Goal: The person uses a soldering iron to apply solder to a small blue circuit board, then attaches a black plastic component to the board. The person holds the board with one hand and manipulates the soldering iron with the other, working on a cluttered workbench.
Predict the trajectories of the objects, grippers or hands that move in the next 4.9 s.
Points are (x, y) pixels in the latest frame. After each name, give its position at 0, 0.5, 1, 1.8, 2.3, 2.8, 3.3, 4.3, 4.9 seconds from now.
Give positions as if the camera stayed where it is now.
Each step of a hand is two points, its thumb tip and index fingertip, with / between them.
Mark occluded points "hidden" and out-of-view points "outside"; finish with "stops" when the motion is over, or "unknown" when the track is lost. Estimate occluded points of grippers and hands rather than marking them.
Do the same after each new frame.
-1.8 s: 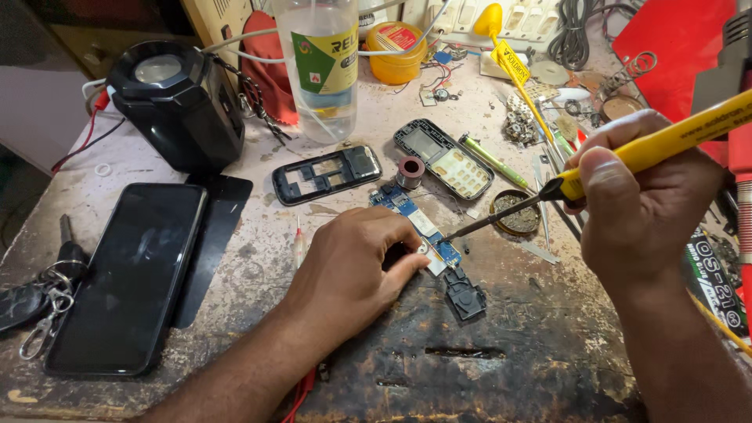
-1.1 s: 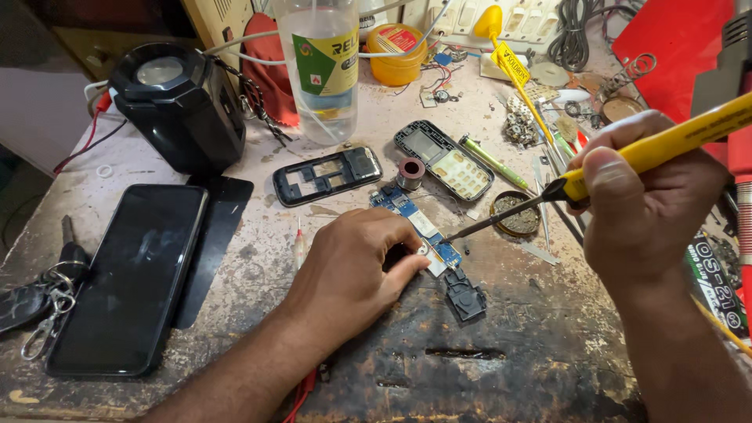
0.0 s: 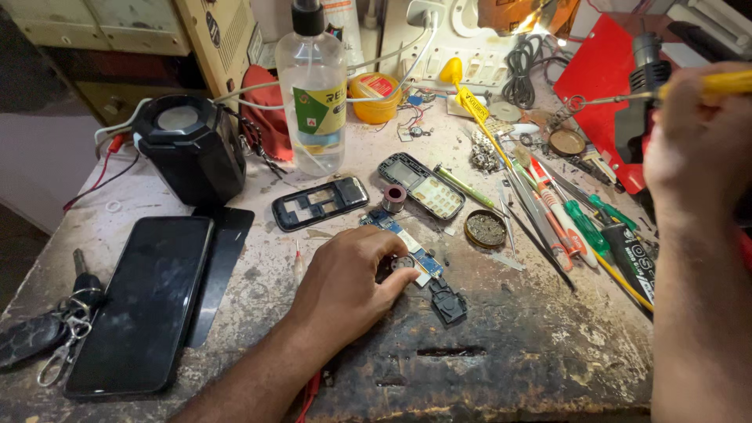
yellow soldering iron: (705, 86) (614, 108) stops
blue circuit board: (407, 242) (410, 252) (417, 260) (406, 245) (410, 253) (410, 254) (409, 255) (430, 252) (411, 237)
black plastic component: (448, 304) (448, 304) (448, 304) (448, 304) (471, 290) (461, 266) (461, 266) (461, 266) (478, 263)
left hand: (415, 276)/(399, 259) (383, 237)/(385, 225) (385, 254)/(420, 234) (396, 276)/(410, 230) (399, 280)/(416, 238) (401, 281)/(418, 218) (399, 283)/(420, 222) (431, 250)/(438, 225) (416, 227)/(428, 207)
right hand: (686, 92)/(675, 96) (533, 170)/(555, 152) (533, 285)/(536, 263) (456, 302)/(476, 272) (463, 307)/(476, 269) (428, 286)/(421, 213) (435, 282)/(430, 209) (461, 250)/(468, 205) (461, 288)/(473, 266)

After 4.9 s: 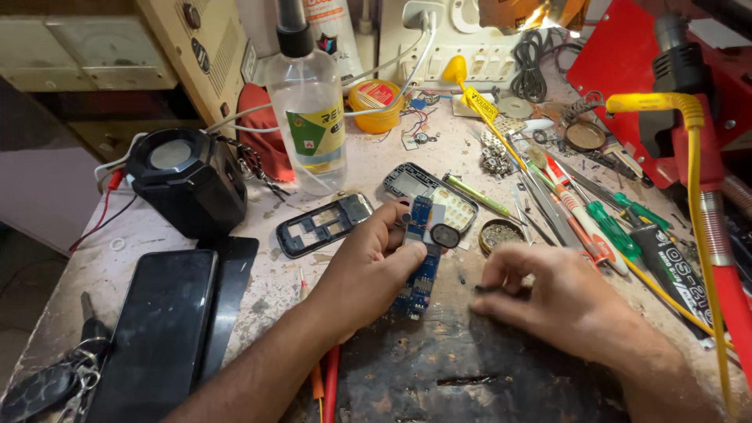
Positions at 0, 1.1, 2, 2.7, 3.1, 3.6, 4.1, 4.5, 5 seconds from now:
blue circuit board: (419, 258) (445, 265) (453, 270) (459, 276) (456, 281) (457, 295) (462, 310) (455, 306) (451, 307)
black plastic component: (493, 291) (500, 242) (487, 242) (490, 241) (490, 242) (490, 248) (492, 252) (487, 255) (484, 253)
left hand: (424, 248)/(436, 224) (448, 266)/(438, 232) (457, 283)/(453, 233) (463, 287)/(469, 254) (457, 289)/(468, 260) (462, 270)/(468, 274) (448, 254)/(458, 276) (460, 272)/(465, 276) (458, 267)/(464, 276)
right hand: (476, 307)/(488, 282) (504, 253)/(491, 221) (493, 254)/(489, 231) (493, 260)/(488, 227) (488, 263)/(494, 219) (492, 267)/(494, 236) (491, 268)/(490, 235) (487, 275)/(484, 247) (481, 278)/(471, 243)

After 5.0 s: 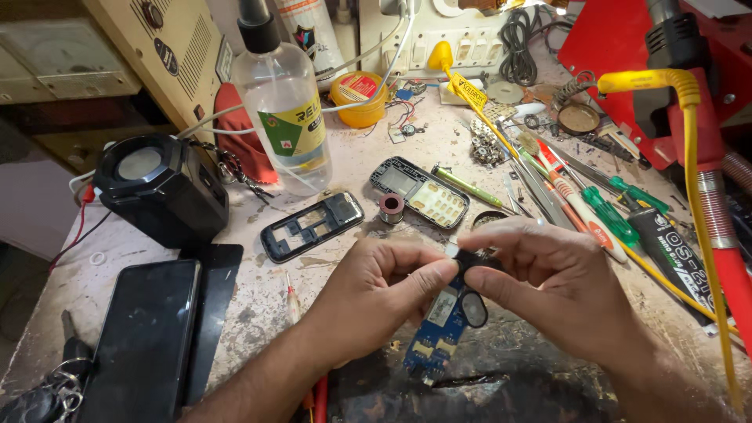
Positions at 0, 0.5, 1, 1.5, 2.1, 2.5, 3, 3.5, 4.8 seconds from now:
blue circuit board: (444, 314) (444, 299) (443, 297) (447, 302) (444, 305) (442, 305) (437, 300) (444, 294) (440, 280)
black plastic component: (472, 262) (481, 258) (488, 253) (488, 255) (475, 267) (473, 267) (469, 262) (471, 266) (447, 224)
left hand: (450, 272)/(457, 279) (443, 282)/(459, 267) (441, 275)/(457, 261) (445, 280)/(460, 264) (452, 275)/(461, 271) (453, 275)/(456, 274) (450, 275)/(455, 266) (452, 276)/(459, 266) (424, 237)/(434, 238)
right hand: (475, 280)/(464, 243) (492, 256)/(488, 228) (499, 249)/(507, 228) (500, 249)/(508, 224) (483, 266)/(480, 243) (483, 266)/(482, 243) (482, 272)/(482, 233) (487, 268)/(485, 235) (475, 286)/(473, 260)

